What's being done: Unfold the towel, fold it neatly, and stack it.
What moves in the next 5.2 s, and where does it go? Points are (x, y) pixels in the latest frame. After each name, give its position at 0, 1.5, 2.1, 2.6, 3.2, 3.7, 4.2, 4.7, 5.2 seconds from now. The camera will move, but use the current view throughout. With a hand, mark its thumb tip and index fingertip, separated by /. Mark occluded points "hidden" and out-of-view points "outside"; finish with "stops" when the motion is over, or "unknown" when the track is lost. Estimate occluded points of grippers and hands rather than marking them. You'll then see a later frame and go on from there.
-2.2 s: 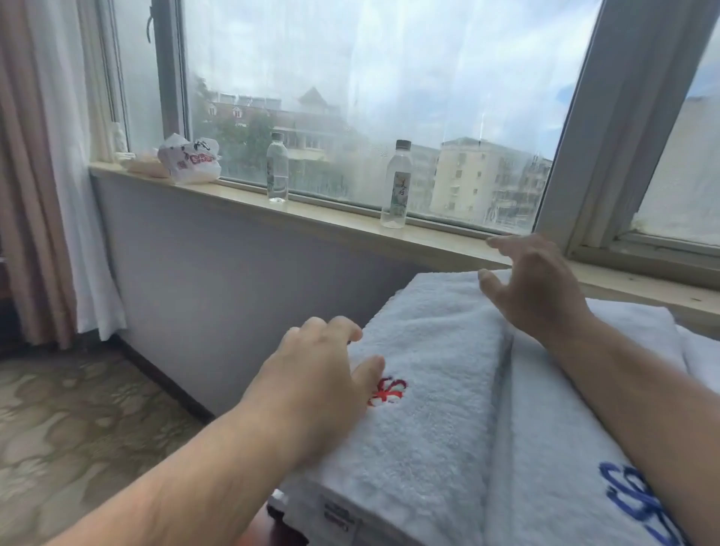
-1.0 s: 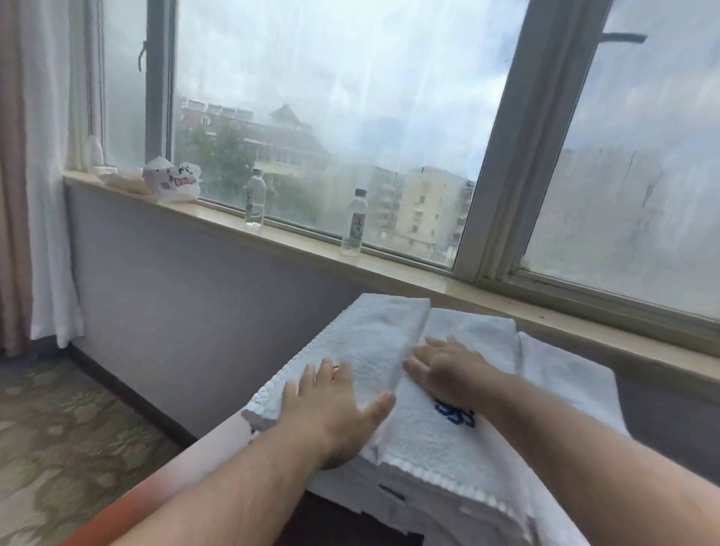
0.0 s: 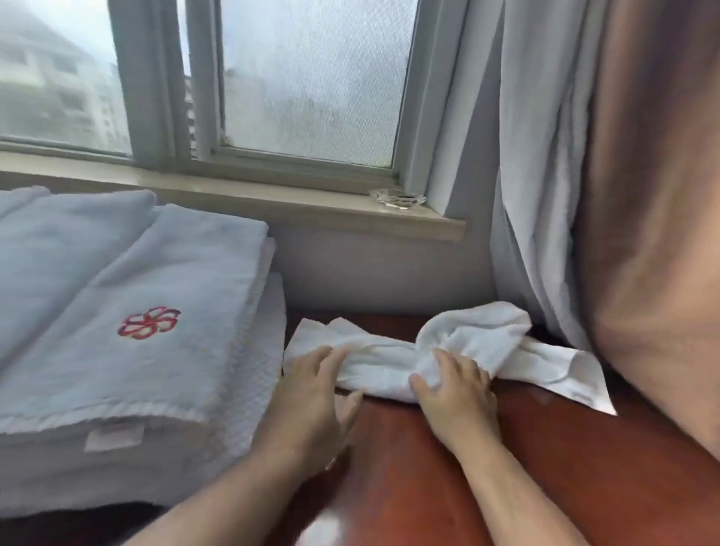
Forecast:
white towel with red flower emblem: (450, 351) (403, 366) (361, 525) (401, 513) outside outside outside outside outside
left hand: (361, 387)/(345, 342) (193, 338)/(231, 343) outside outside/(359, 475) outside/(367, 534) outside outside outside outside
right hand: (413, 375)/(433, 349) (549, 328)/(536, 294) (458, 463)/(521, 449) (616, 373)/(573, 370) (556, 531)/outside outside/(686, 542) (429, 505)/(462, 476) outside/(381, 499) outside/(305, 526)

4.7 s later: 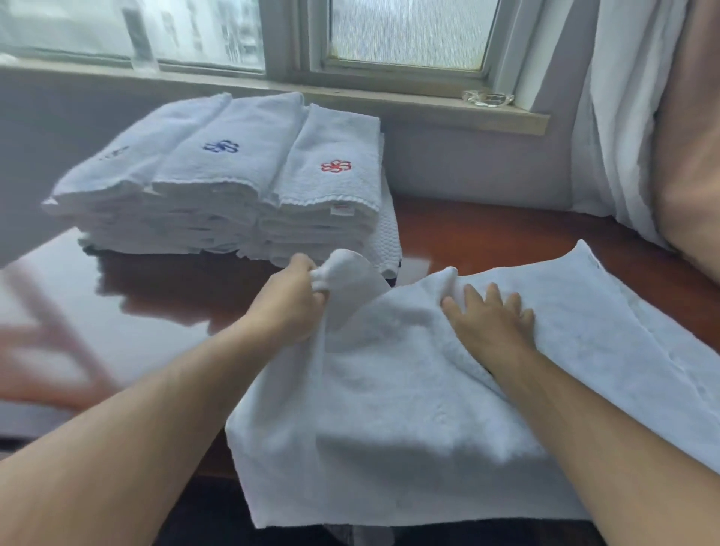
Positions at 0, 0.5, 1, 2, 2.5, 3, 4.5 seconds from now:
white towel with red flower emblem: (439, 400) (385, 402) (400, 394) (440, 381) (451, 378) (453, 390) (453, 415)
left hand: (325, 282)/(315, 281) (355, 311)/(351, 287) (446, 334)/(426, 292) (450, 272)/(440, 261) (442, 267)/(435, 265) (443, 272)/(443, 257) (510, 365)/(543, 368)
right hand: (449, 298)/(466, 292) (402, 295)/(422, 293) (625, 335)/(661, 338) (560, 293)/(596, 299) (535, 242)/(551, 272) (555, 257)/(550, 267) (637, 335)/(640, 354)

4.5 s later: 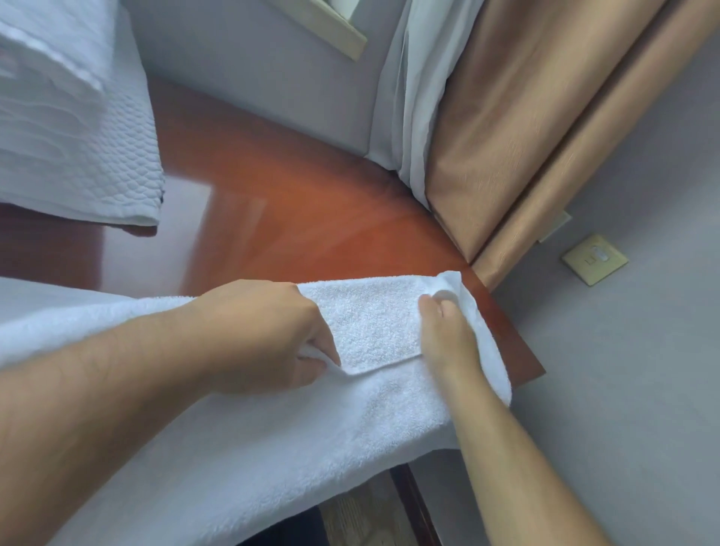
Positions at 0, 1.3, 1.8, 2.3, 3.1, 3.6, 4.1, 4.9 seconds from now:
white towel with red flower emblem: (248, 417) (259, 423) (214, 429) (229, 422) (192, 367) (183, 381) (186, 392) (117, 456)
left hand: (325, 358)/(358, 353) (325, 357)/(325, 362) (143, 299)/(188, 261) outside unknown
right hand: (422, 298)/(418, 311) (495, 314)/(524, 312) (293, 307)/(280, 307) outside outside outside (36, 332)/(27, 322) (46, 398)/(19, 382)

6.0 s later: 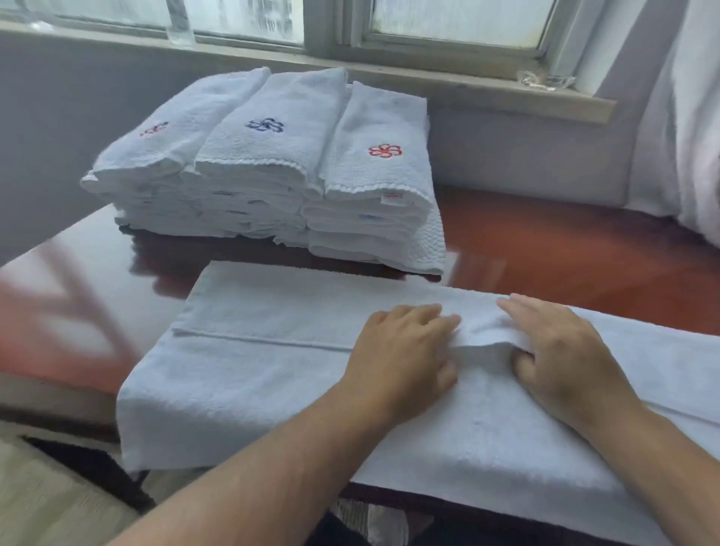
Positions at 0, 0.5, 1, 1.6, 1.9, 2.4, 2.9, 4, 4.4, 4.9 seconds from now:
white towel with red flower emblem: (467, 388) (434, 393) (435, 392) (435, 394) (461, 396) (480, 386) (534, 363) (458, 348) (402, 335) (385, 330)
left hand: (450, 354)/(453, 317) (453, 372)/(476, 362) (462, 369)/(481, 351) (632, 500)/(619, 457) (648, 503)/(627, 455) (689, 467)/(666, 473) (636, 313)/(618, 313) (209, 320)/(234, 324) (207, 351)/(234, 314) (192, 303)/(173, 332)
right hand: (525, 363)/(504, 312) outside outside outside outside outside outside (334, 390)/(321, 358) (305, 275)/(327, 287) (291, 271)/(326, 271)

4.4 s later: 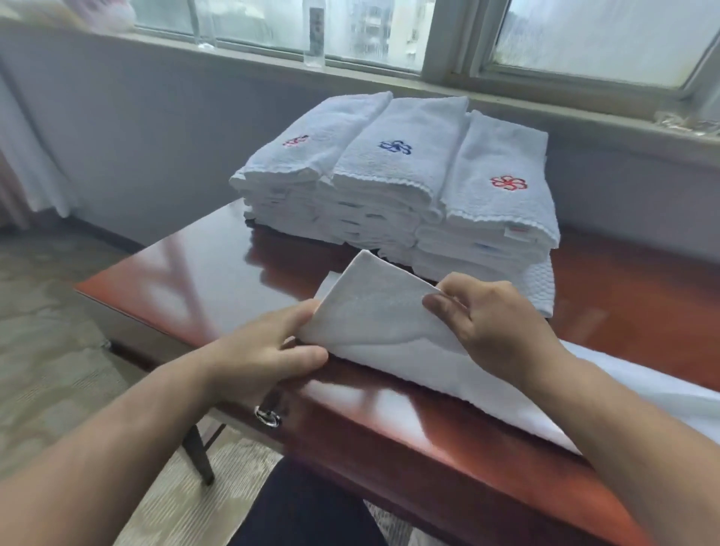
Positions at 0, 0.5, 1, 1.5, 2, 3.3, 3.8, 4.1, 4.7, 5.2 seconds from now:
white towel with red flower emblem: (523, 377) (490, 366) (478, 365) (534, 380) (542, 395) (556, 399) (558, 399) (565, 403) (441, 342) (402, 336)
left hand: (329, 350)/(353, 320) (308, 301)/(290, 324) (301, 304)/(294, 309) (377, 315)/(367, 281) (484, 357)/(498, 319) (686, 436)/(664, 382) (673, 386)/(673, 374) (606, 274)/(605, 345) (325, 267)/(339, 272) (304, 255)/(302, 226)
right hand: (424, 295)/(440, 310) (400, 287)/(428, 292) (388, 288)/(407, 285) (479, 324)/(475, 340) (571, 379)/(567, 348) outside outside (624, 387)/(617, 352) (471, 369)/(447, 348) (433, 358)/(432, 365)

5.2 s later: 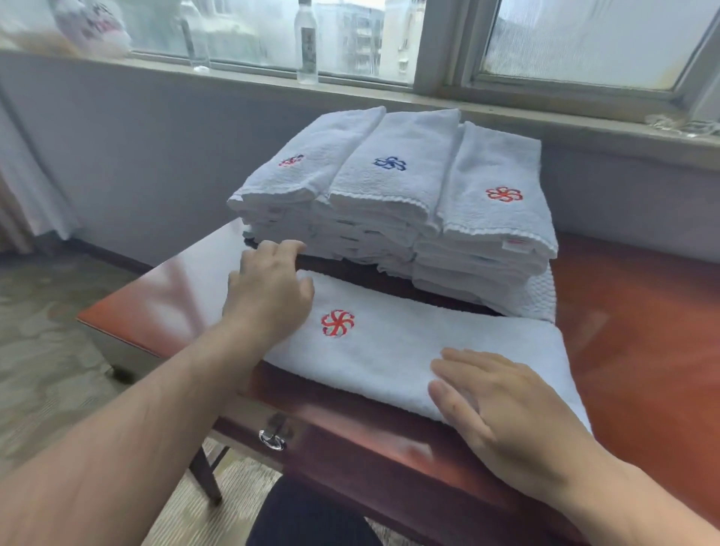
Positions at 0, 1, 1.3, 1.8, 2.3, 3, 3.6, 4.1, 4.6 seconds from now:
white towel with red flower emblem: (405, 355) (423, 360) (423, 363) (424, 362) (452, 329) (545, 181) (507, 163) (509, 188) (498, 196)
left hand: (304, 275)/(301, 246) (395, 335)/(392, 295) (395, 341)/(387, 300) (374, 324)/(373, 298) (393, 351)/(355, 333) (464, 157)/(469, 182) (455, 136)/(455, 139) (475, 170)/(467, 139) (497, 205)/(452, 165)
right hand: (436, 380)/(436, 383) (559, 365)/(527, 379) (554, 365)/(515, 351) (490, 377)/(494, 347) (538, 295)/(536, 268) (644, 67)/(664, 43) (545, 85)/(550, 78) (514, 128)/(528, 113) (463, 139)/(466, 130)

